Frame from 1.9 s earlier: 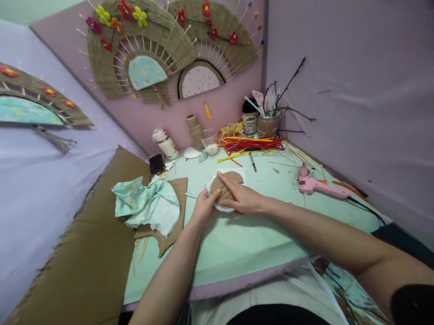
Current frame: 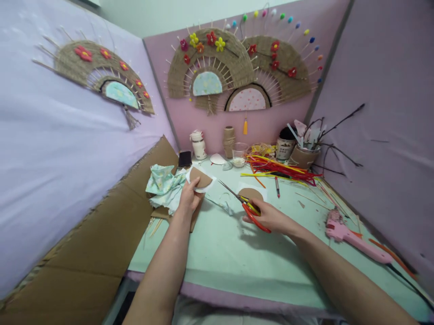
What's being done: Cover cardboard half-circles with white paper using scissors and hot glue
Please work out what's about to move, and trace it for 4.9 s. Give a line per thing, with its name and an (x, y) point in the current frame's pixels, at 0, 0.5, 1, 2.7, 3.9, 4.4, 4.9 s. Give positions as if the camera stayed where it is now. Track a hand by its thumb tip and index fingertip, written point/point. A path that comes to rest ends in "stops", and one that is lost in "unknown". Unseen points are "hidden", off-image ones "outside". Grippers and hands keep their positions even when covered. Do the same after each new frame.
cardboard half-circle with white backing: (200, 178) (201, 179) (202, 180) (210, 187) (224, 187) (201, 176) (202, 176)
red and yellow handled scissors: (247, 205) (246, 210) (246, 209) (251, 199) (257, 193) (243, 213) (244, 213)
left hand: (200, 177)/(197, 170) (201, 178)/(197, 171) (203, 179)/(199, 171) (212, 188)/(212, 177) (228, 187)/(230, 187) (207, 176)/(206, 178) (207, 176)/(207, 178)
right hand: (241, 217)/(248, 213) (240, 210)/(246, 216) (240, 212)/(245, 217) (245, 199)/(252, 208) (241, 203)/(250, 203) (235, 214)/(247, 220) (236, 215)/(244, 221)

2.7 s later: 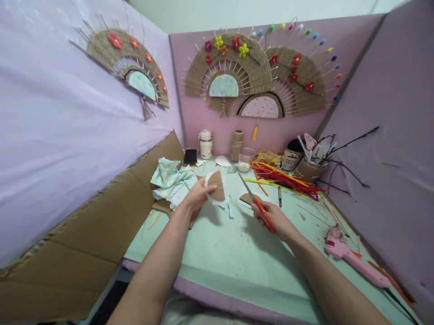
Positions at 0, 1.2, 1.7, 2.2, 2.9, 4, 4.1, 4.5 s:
cardboard half-circle with white backing: (216, 186) (229, 188) (208, 175) stops
red and yellow handled scissors: (256, 203) (264, 198) (248, 216) stops
left hand: (218, 187)/(218, 177) (233, 189)/(235, 190) (214, 176)/(212, 177) stops
right hand: (249, 203)/(254, 213) (245, 206)/(253, 208) (238, 216)/(248, 224) (238, 217)/(245, 225) (239, 218)/(242, 224) (239, 217)/(244, 225) (239, 217)/(245, 225) (238, 218)/(249, 225)

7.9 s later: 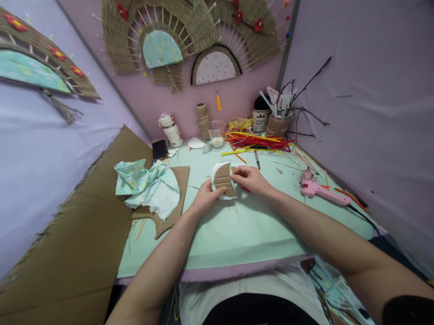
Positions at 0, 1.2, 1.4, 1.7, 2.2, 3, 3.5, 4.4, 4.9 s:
cardboard half-circle with white backing: (224, 181) (225, 192) (225, 193) (225, 193) (224, 192) (225, 197) (222, 197) (215, 195) (201, 187)
red and yellow handled scissors: (223, 168) (223, 168) (223, 168) (223, 168) (223, 168) (223, 168) (223, 168) (236, 176) (234, 176)
left hand: (228, 187)/(227, 180) (226, 186)/(225, 174) (226, 187)/(224, 174) (225, 186)/(224, 174) (224, 185)/(224, 173) (227, 189)/(227, 183) (224, 187)/(222, 183) (219, 189)/(220, 180) (205, 180)/(205, 172)
right hand: (230, 176)/(234, 179) (229, 178)/(224, 174) (229, 178)/(222, 173) (229, 179)/(222, 173) (229, 179)/(224, 175) (227, 185)/(226, 170) (244, 161)/(244, 162) (244, 177)/(245, 178) (242, 181)/(246, 178)

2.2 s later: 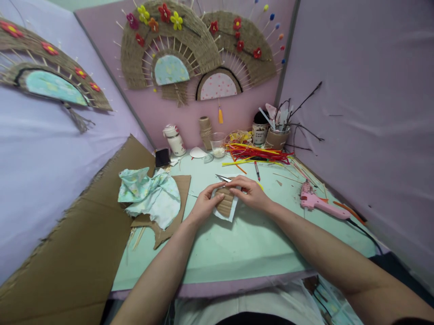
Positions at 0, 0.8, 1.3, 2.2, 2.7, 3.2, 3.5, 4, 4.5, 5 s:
cardboard half-circle with white backing: (225, 202) (226, 207) (223, 207) (217, 205) (203, 197) (188, 193) (189, 197) stops
red and yellow handled scissors: (223, 178) (223, 178) (223, 178) (237, 186) (235, 187) (232, 194) (232, 196) (230, 199) stops
left hand: (225, 195)/(225, 183) (229, 199)/(228, 193) (226, 197)/(224, 193) (221, 198)/(221, 190) (207, 190)/(207, 182) (191, 186)/(191, 180) (193, 191)/(194, 182) (194, 193)/(197, 183) stops
right hand: (230, 190)/(225, 186) (228, 196)/(227, 180) (244, 172)/(245, 173) (245, 188)/(246, 188) (243, 191)/(247, 189) (231, 197)/(238, 191) (231, 199)/(236, 195) (231, 200)/(238, 199) stops

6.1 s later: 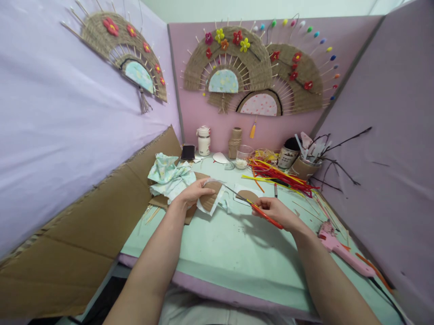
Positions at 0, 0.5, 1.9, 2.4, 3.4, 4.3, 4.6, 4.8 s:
cardboard half-circle with white backing: (210, 196) (210, 195) (209, 183) (208, 181) (238, 195) (217, 178) stops
red and yellow handled scissors: (255, 207) (255, 207) (253, 202) (247, 204) (255, 197) (251, 213) stops
left hand: (217, 192)/(220, 184) (217, 192)/(220, 184) (209, 176)/(207, 172) (205, 175)/(206, 171) (240, 198)/(239, 194) (216, 178)/(215, 178) stops
right hand: (249, 212)/(256, 213) (249, 213)/(259, 212) (245, 205)/(252, 204) (240, 210)/(246, 208) (242, 200)/(250, 200) (244, 219)/(252, 219) stops

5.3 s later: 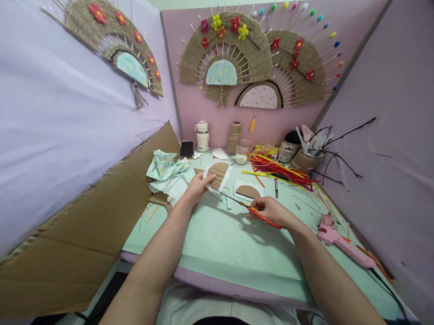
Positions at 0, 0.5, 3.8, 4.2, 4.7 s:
cardboard half-circle with white backing: (217, 175) (217, 175) (234, 217) (235, 215) (237, 196)
red and yellow handled scissors: (251, 209) (251, 209) (258, 198) stops
pink hot glue gun: (339, 240) (339, 240) (339, 240) (330, 232) (329, 213)
left hand: (217, 175)/(217, 173) (217, 175)/(217, 174) (229, 217)/(235, 209) (229, 214)/(237, 206) (238, 195)/(240, 190)
right hand: (245, 216)/(254, 215) (245, 218)/(256, 214) (328, 216)/(330, 212) (337, 243)/(336, 236) (331, 223)/(334, 216)

